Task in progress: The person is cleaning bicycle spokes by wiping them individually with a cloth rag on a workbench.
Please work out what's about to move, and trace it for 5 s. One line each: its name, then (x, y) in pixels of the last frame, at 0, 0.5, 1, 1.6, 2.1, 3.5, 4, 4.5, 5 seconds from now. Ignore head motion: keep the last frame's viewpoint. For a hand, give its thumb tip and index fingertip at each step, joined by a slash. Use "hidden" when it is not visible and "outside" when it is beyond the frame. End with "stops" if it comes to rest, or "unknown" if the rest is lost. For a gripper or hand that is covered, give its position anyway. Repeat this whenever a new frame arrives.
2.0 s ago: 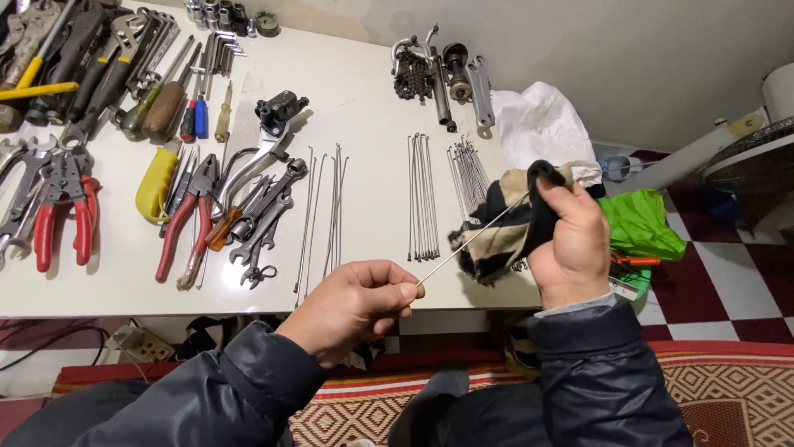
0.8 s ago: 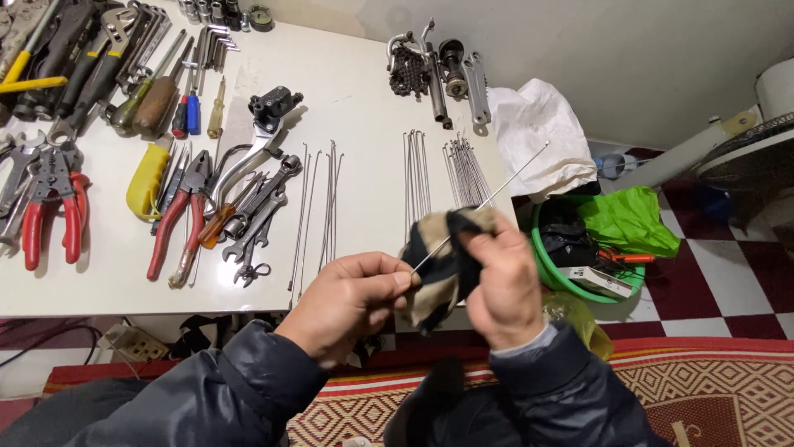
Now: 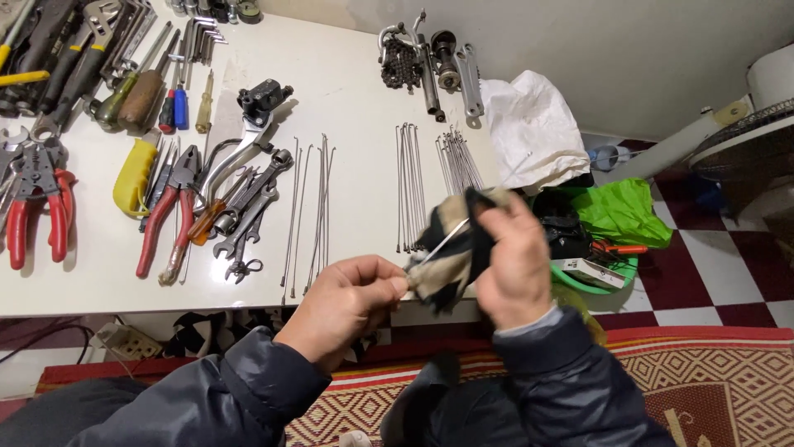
black and beige striped rag: (454, 248) (486, 225) (420, 273) (401, 317) (385, 343) (434, 263) (408, 298) (460, 253) (406, 313)
thin steel bicycle spoke: (464, 226) (464, 221) (480, 196) (411, 241) (365, 193) (495, 183) (476, 181) (469, 225) (411, 264)
left hand: (404, 288)/(401, 289) (392, 270)/(404, 272) (399, 257)/(403, 259) (413, 242)/(417, 229) (375, 228)/(370, 221) (401, 277)/(392, 267) (402, 270)/(398, 261) (421, 285)/(410, 280) (424, 240)/(426, 232)
right hand: (480, 212)/(484, 198) (528, 176)/(529, 164) (425, 236)/(423, 232) (385, 284)/(385, 281) (353, 319)/(353, 325) (445, 223)/(448, 217) (415, 250)/(413, 247) (482, 212)/(481, 201) (395, 277)/(398, 283)

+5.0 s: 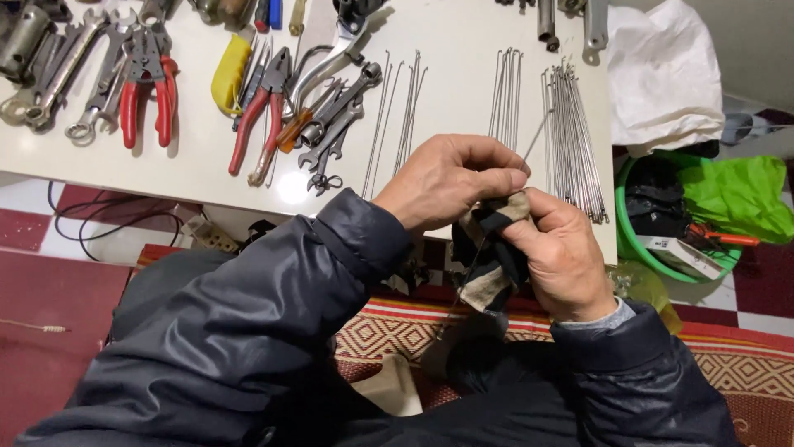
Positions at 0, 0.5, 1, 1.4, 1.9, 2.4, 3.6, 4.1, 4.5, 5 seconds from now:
black and beige striped rag: (491, 252) (458, 303) (456, 282) (476, 265) (470, 262) (471, 274) (594, 238) (613, 225) (614, 221) (583, 222)
thin steel bicycle spoke: (506, 201) (422, 130) (415, 127) (437, 103) (417, 90) (416, 85) (468, 124) (490, 115) (495, 121) (495, 121)
left hand: (529, 176)/(529, 168) (421, 79)/(415, 87) (399, 61)/(404, 64) (478, 148)/(475, 143) (467, 130)/(459, 129) (470, 144)/(458, 136) (479, 151)/(472, 155) (496, 137)/(485, 142) (490, 137)/(477, 127) (420, 166)/(403, 170)
right hand: (486, 212)/(488, 219) (443, 271)/(444, 283) (441, 251)/(446, 266) (474, 223)/(472, 233) (488, 236)/(485, 241) (494, 229)/(487, 223) (652, 198)/(614, 179) (683, 200)/(663, 180) (684, 199)/(664, 174) (657, 196)/(620, 171)

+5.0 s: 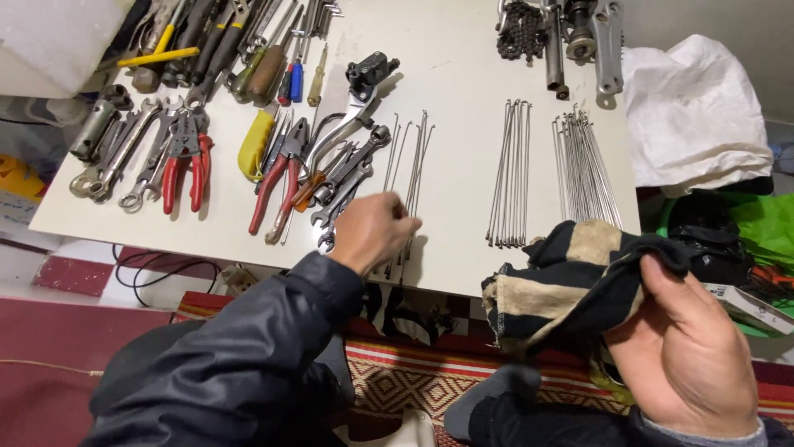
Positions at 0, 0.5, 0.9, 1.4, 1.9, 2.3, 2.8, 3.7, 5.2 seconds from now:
black and beige striped rag: (573, 283) (548, 274) (545, 275) (514, 242) (472, 253) (595, 212) (489, 279) (522, 260) (475, 300)
thin steel bicycle spoke: (414, 189) (414, 189) (414, 197) (462, 189) (545, 173) (529, 243) (568, 203) (552, 218) (550, 196)
left hand: (420, 220)/(404, 225) (417, 258)/(394, 259) (400, 241)/(395, 250) (442, 255)/(442, 249) (452, 272)/(458, 278) (435, 302)/(429, 315) (435, 273)/(427, 283) (439, 301)/(449, 309) (443, 287)/(450, 289)
right hand: (647, 257)/(609, 229) (615, 243)/(584, 215) (612, 242)/(587, 217) (594, 203)/(552, 191) (495, 233)/(491, 239) (643, 165)/(639, 151) (526, 239)/(513, 238) (564, 221)/(553, 192) (491, 258)/(477, 255)

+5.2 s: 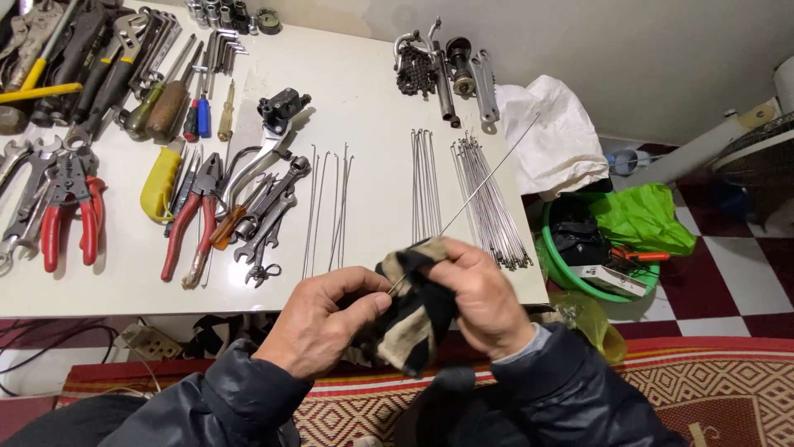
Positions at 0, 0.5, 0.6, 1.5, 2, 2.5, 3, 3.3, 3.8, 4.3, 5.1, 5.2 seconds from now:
black and beige striped rag: (416, 305) (481, 243) (441, 269) (464, 262) (524, 219) (420, 304) (530, 217) (435, 285) (398, 354) (372, 359) (378, 352) (380, 359)
thin steel bicycle spoke: (464, 206) (481, 226) (463, 227) (472, 235) (476, 252) (475, 204) (483, 242) (459, 237) (398, 218) (357, 200) (335, 200) (336, 208)
left hand: (386, 298)/(392, 300) (391, 307)/(395, 311) (392, 302)/(397, 303) (392, 313)/(410, 318) (389, 327)/(407, 331) (392, 300)/(402, 300) (397, 312)/(406, 312) (397, 301)/(405, 299) (394, 253)/(405, 241) (366, 256)/(366, 254) (355, 238)/(353, 236) (352, 237)/(354, 231)
right hand: (423, 266)/(411, 265) (511, 205)/(505, 184) (462, 243)/(451, 225) (486, 228)/(476, 210) (567, 173)/(551, 163) (428, 265)/(411, 263) (569, 174)/(560, 166) (446, 258)/(436, 248) (382, 317)/(392, 329) (362, 322)/(375, 341) (387, 320)/(400, 330) (398, 318)/(392, 320)

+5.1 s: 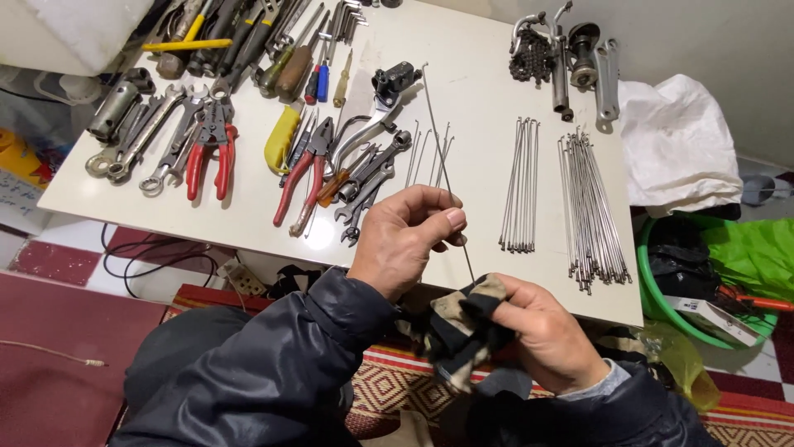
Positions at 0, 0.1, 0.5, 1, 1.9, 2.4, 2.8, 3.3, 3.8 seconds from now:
black and beige striped rag: (462, 329) (461, 337) (476, 321) (466, 330) (462, 337) (462, 338) (460, 340) stops
thin steel bicycle spoke: (445, 174) (444, 183) (434, 180) (456, 173) (457, 174) (459, 174) (462, 175) stops
left hand: (460, 215)/(458, 212) (457, 213)/(459, 208) (461, 212)/(448, 216) (473, 231)/(473, 202) (468, 233)/(468, 192) (471, 235)/(467, 210) (470, 234)/(458, 216) (472, 238)/(464, 218) (466, 226)/(463, 224)
right hand: (475, 301)/(486, 313) (484, 301)/(478, 302) (488, 300)/(495, 320) (473, 299)/(481, 321) (465, 303)/(478, 326) (466, 305)/(475, 326) (464, 305)/(475, 325) (461, 307)/(469, 328) (459, 311)/(476, 332)

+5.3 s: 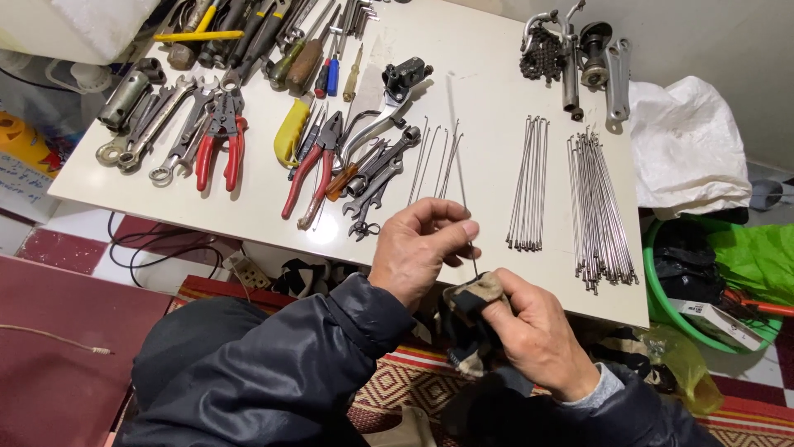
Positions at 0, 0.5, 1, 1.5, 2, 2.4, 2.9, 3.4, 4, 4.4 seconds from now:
black and beige striped rag: (469, 320) (464, 340) (466, 337) (478, 329) (521, 317) (526, 339) (528, 325) (535, 325) (532, 298) (532, 298)
thin steel bicycle spoke: (462, 178) (450, 182) (476, 176) (478, 178) (486, 181) (509, 174) (522, 174) (516, 177) stops
thin steel bicycle spoke: hidden hidden hidden hidden hidden (445, 173) (445, 173) (445, 173) (445, 173) (431, 187)
left hand: (475, 227)/(465, 220) (466, 223)/(458, 218) (480, 230)/(485, 218) (485, 233)/(482, 201) (493, 216)/(494, 194) (511, 196)/(510, 182) (526, 179)/(520, 174) (516, 184)/(513, 180) (430, 233)/(409, 233) (419, 229)/(408, 237)
right hand: (481, 295)/(478, 315) (473, 304)/(484, 322) (474, 300)/(484, 323) (483, 298)/(486, 319) (532, 290)/(519, 303) (522, 315)/(546, 335) (536, 319)/(564, 333) (544, 317)/(561, 330) (552, 281)/(539, 293) (554, 280)/(535, 284)

